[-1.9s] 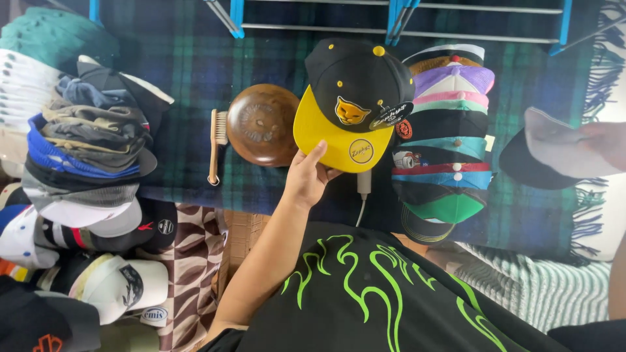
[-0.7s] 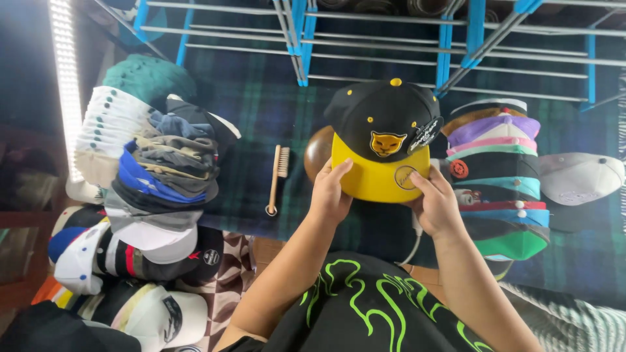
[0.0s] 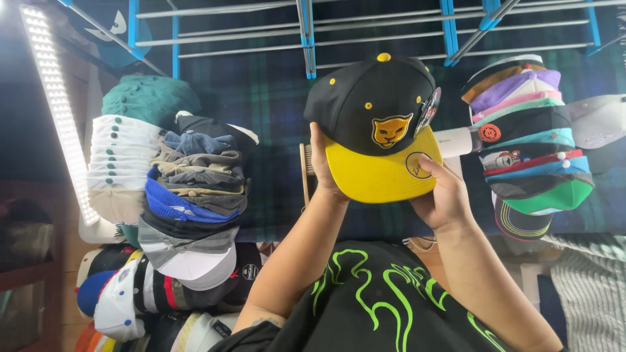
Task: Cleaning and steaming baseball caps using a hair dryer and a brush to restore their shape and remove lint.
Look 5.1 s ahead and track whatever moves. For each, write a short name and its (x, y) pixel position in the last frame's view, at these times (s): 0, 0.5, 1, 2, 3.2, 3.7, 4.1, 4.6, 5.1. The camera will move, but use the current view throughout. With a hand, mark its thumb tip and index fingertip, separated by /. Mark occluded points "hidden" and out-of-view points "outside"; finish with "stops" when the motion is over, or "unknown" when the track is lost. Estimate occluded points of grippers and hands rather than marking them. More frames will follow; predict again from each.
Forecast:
black cap with yellow brim: (377, 129) (383, 128) (405, 127) (386, 134) (380, 157) (381, 152) (382, 156) (378, 158) (375, 162)
left hand: (314, 126)/(352, 108) (309, 124)/(345, 117) (333, 70)/(361, 61) (357, 151)/(338, 136) (348, 179)/(336, 155) (375, 148)/(361, 121) (390, 136)/(384, 114) (366, 123)/(356, 111) (360, 114)/(357, 116)
right hand: (423, 156)/(420, 142) (434, 160)/(431, 154) (462, 165)/(453, 160) (418, 156)/(416, 147) (399, 197)/(420, 169) (418, 147)/(426, 121) (391, 140)/(390, 123) (386, 140)/(395, 115) (385, 131)/(394, 111)

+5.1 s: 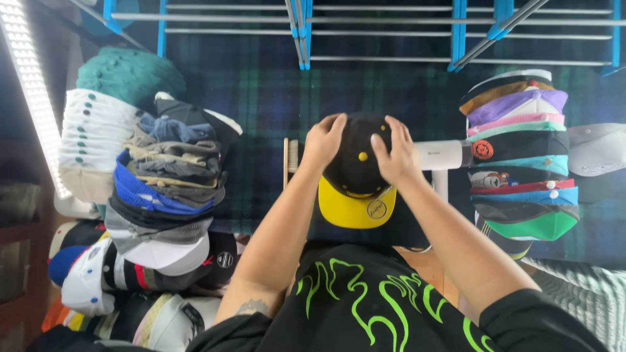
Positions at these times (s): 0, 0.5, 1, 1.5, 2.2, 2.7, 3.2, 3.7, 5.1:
left hand: (348, 117)/(347, 116) (354, 111)/(354, 115) (334, 122)/(349, 113) (332, 153)/(325, 130) (362, 162)/(353, 138) (356, 161)/(348, 138) (362, 139)/(359, 118) (341, 117)/(346, 114) (333, 189)/(329, 184)
right hand: (373, 137)/(385, 117) (381, 124)/(386, 118) (385, 124)/(388, 118) (389, 143)/(401, 130) (376, 154)/(384, 130) (380, 158)/(381, 135) (370, 142)/(370, 121) (381, 124)/(380, 112) (396, 180)/(394, 176)

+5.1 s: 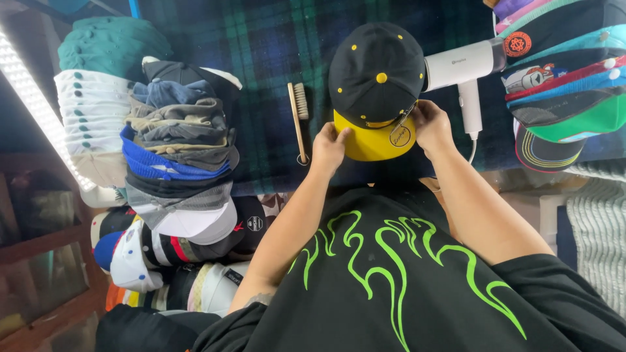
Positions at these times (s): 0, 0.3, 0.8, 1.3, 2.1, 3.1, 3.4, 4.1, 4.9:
wooden brush: (297, 118) (297, 118) (297, 118) (297, 118) (297, 113) (409, 114) (467, 94) (402, 84) (406, 78)
left hand: (348, 129)/(342, 126) (316, 131)/(308, 123) (392, 62)/(382, 35) (420, 41)/(403, 32) (309, 136)/(287, 127) (381, 146)/(381, 148) (352, 114)/(357, 106) (354, 83)/(336, 57) (353, 79)/(334, 57)
right hand: (415, 107)/(413, 103) (452, 104)/(455, 92) (457, 120)/(469, 93) (456, 119)/(468, 91) (457, 112)/(462, 88) (393, 120)/(393, 96) (447, 107)/(460, 79) (420, 82)/(415, 64) (430, 73)/(413, 60)

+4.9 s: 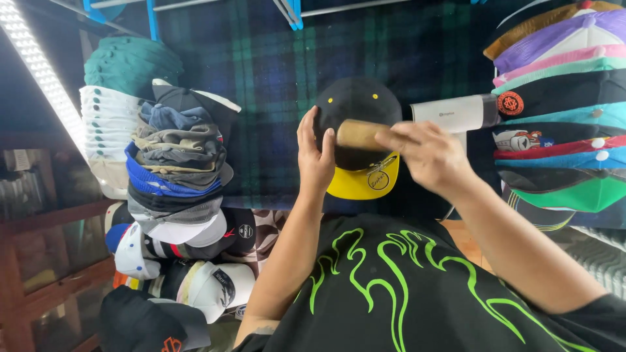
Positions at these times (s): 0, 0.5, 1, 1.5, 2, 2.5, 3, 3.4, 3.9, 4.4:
wooden brush: (377, 139) (415, 127) (414, 141) (406, 158) (382, 147) (407, 101) (386, 90) (404, 82) (397, 76) (372, 64)
left hand: (329, 130)/(314, 107) (332, 129)/(314, 107) (351, 118)/(343, 95) (353, 123)/(346, 97) (341, 127)/(344, 103) (328, 125)/(325, 103) (329, 123)/(321, 102) (328, 121)/(309, 102) (320, 121)/(308, 110) (316, 123)/(309, 111)
right hand: (404, 134)/(385, 122) (420, 155)/(421, 126) (417, 168)/(423, 142) (408, 182)/(419, 156) (401, 174)/(398, 144) (428, 124)/(414, 98) (415, 102)/(400, 92) (428, 94)/(413, 77) (419, 79)/(403, 72) (407, 78)/(380, 65)

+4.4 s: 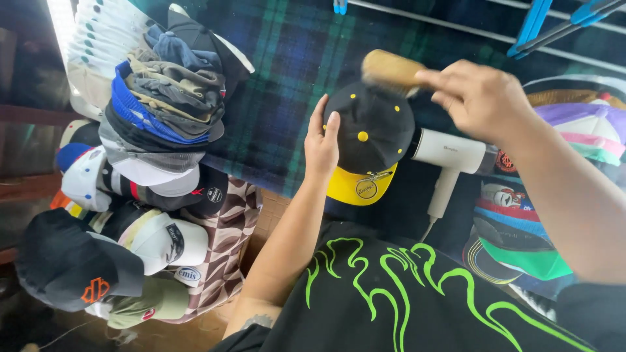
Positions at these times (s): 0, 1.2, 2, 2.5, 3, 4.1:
wooden brush: (409, 75) (339, 110) (305, 117) (306, 105) (363, 71) (373, 83)
left hand: (333, 112)/(328, 98) (322, 151)/(320, 133) (323, 170)/(326, 164) (322, 172)/(324, 167) (322, 173)/(322, 166) (381, 133)/(371, 108)
right hand: (434, 101)/(415, 79) (367, 94)/(347, 89) (301, 109)/(311, 97) (308, 104)/(311, 110) (374, 57)/(370, 57) (406, 88)/(392, 72)

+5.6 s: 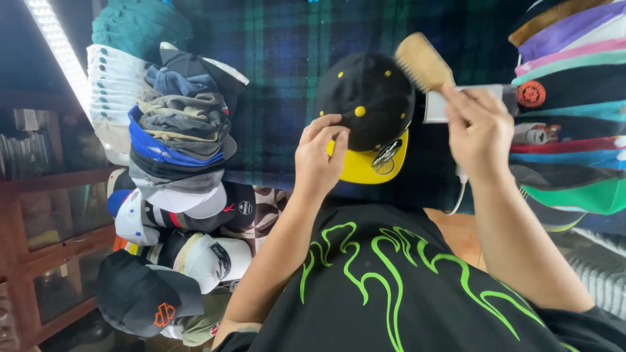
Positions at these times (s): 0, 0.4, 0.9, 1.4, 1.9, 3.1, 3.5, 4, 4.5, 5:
wooden brush: (433, 74) (343, 128) (327, 91) (341, 136) (306, 99) (331, 164) (326, 166) (355, 145) (423, 138) hidden
left hand: (346, 135)/(347, 128) (341, 148)/(333, 111) (322, 112)/(321, 84) (311, 137)/(328, 127) (299, 127)/(300, 111) (314, 168)/(333, 158) (315, 175)/(329, 163) (337, 156)/(349, 131) (392, 125)/(401, 110) (438, 107)/(445, 104)
right hand: (441, 104)/(438, 93) (346, 173)/(343, 153) (395, 134)/(394, 105) (401, 138)/(393, 105) (401, 138)/(393, 104) (397, 139)/(399, 106) (398, 159)/(414, 140) (375, 165)/(383, 152) (374, 171)/(377, 164) (373, 176)/(371, 170)

